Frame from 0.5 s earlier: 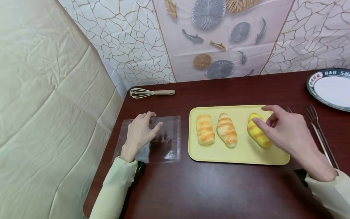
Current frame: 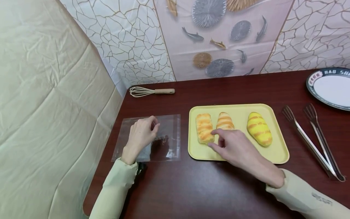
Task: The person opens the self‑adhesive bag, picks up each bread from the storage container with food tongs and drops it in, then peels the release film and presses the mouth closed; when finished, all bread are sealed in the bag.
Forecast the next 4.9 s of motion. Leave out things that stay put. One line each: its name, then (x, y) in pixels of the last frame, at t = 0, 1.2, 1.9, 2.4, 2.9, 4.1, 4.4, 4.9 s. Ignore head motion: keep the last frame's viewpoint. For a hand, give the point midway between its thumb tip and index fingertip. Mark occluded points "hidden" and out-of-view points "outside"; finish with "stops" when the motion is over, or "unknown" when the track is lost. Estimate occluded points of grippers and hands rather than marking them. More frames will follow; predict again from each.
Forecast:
left hand: (162, 125) (173, 145) (172, 144) (175, 148) (170, 143) (166, 133) (165, 139) (165, 139)
right hand: (212, 139) (181, 153) (181, 153) (182, 151) (182, 153) (174, 151) stops

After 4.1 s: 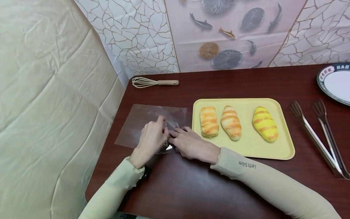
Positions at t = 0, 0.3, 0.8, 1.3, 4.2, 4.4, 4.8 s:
metal food tongs: (321, 136) (321, 136) (321, 136) (321, 136) (323, 127) (317, 128) (285, 131)
right hand: (177, 143) (177, 145) (178, 142) (192, 134) (323, 137) (320, 140) (293, 142)

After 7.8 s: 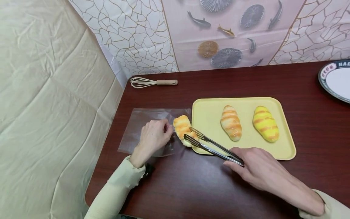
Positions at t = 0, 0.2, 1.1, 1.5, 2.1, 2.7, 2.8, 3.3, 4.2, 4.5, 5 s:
clear plastic self-adhesive bag: (154, 130) (154, 129) (160, 124) (162, 122) (157, 120) (158, 121) (158, 120) (156, 122) stops
metal food tongs: (214, 147) (212, 145) (197, 140) (195, 135) (186, 131) (191, 135) (190, 133) (185, 132) (181, 129) (184, 130) (208, 136)
rectangular orange-striped bread: (185, 131) (183, 129) (171, 127) (170, 122) (162, 118) (163, 116) (163, 116) (155, 117) (151, 117) stops
left hand: (171, 129) (172, 128) (179, 131) (176, 131) (176, 129) (173, 126) (174, 125) (176, 125) (178, 126) (175, 123) (173, 123)
right hand: (232, 163) (230, 160) (214, 150) (211, 145) (203, 140) (205, 144) (205, 144) (204, 142) (195, 138) (200, 139) (222, 146)

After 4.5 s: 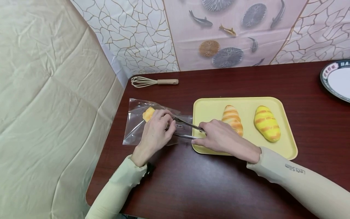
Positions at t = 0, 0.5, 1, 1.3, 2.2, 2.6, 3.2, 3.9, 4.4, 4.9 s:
metal food tongs: (185, 130) (209, 136) (234, 136) (249, 140) (259, 147) (257, 148) (257, 145) (233, 151) (217, 137) (201, 135)
pale orange-striped croissant bread: (232, 121) (232, 121) (232, 121) (232, 121) (232, 121) (233, 122) (231, 118) (197, 137) (186, 128) (177, 121)
right hand: (201, 139) (223, 146) (247, 151) (262, 156) (269, 163) (267, 162) (271, 164) (253, 165) (235, 150) (219, 147)

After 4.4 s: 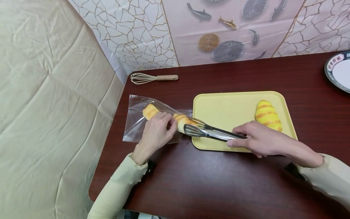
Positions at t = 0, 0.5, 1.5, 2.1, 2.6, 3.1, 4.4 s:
clear plastic self-adhesive bag: (155, 120) (157, 121) (154, 122) (154, 125) stops
metal food tongs: (217, 133) (201, 131) (196, 132) (192, 126) (193, 127) (200, 125) (247, 129)
pale orange-striped croissant bread: (185, 124) (176, 118) (172, 118) (168, 119) (169, 123) (171, 115) (168, 115)
right hand: (235, 146) (219, 143) (216, 144) (215, 135) (214, 136) (217, 138) (264, 149)

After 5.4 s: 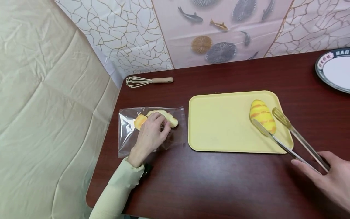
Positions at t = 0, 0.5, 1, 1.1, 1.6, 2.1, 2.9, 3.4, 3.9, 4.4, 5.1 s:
metal food tongs: (293, 142) (292, 145) (290, 144) (290, 143) (287, 138) (250, 134) (213, 130) (197, 125) (193, 122) (188, 125) (191, 128)
yellow striped oval bread: (262, 117) (262, 117) (262, 116) (261, 116) (258, 113) (215, 117) (181, 129) (173, 129) (172, 125) (171, 127) (170, 127)

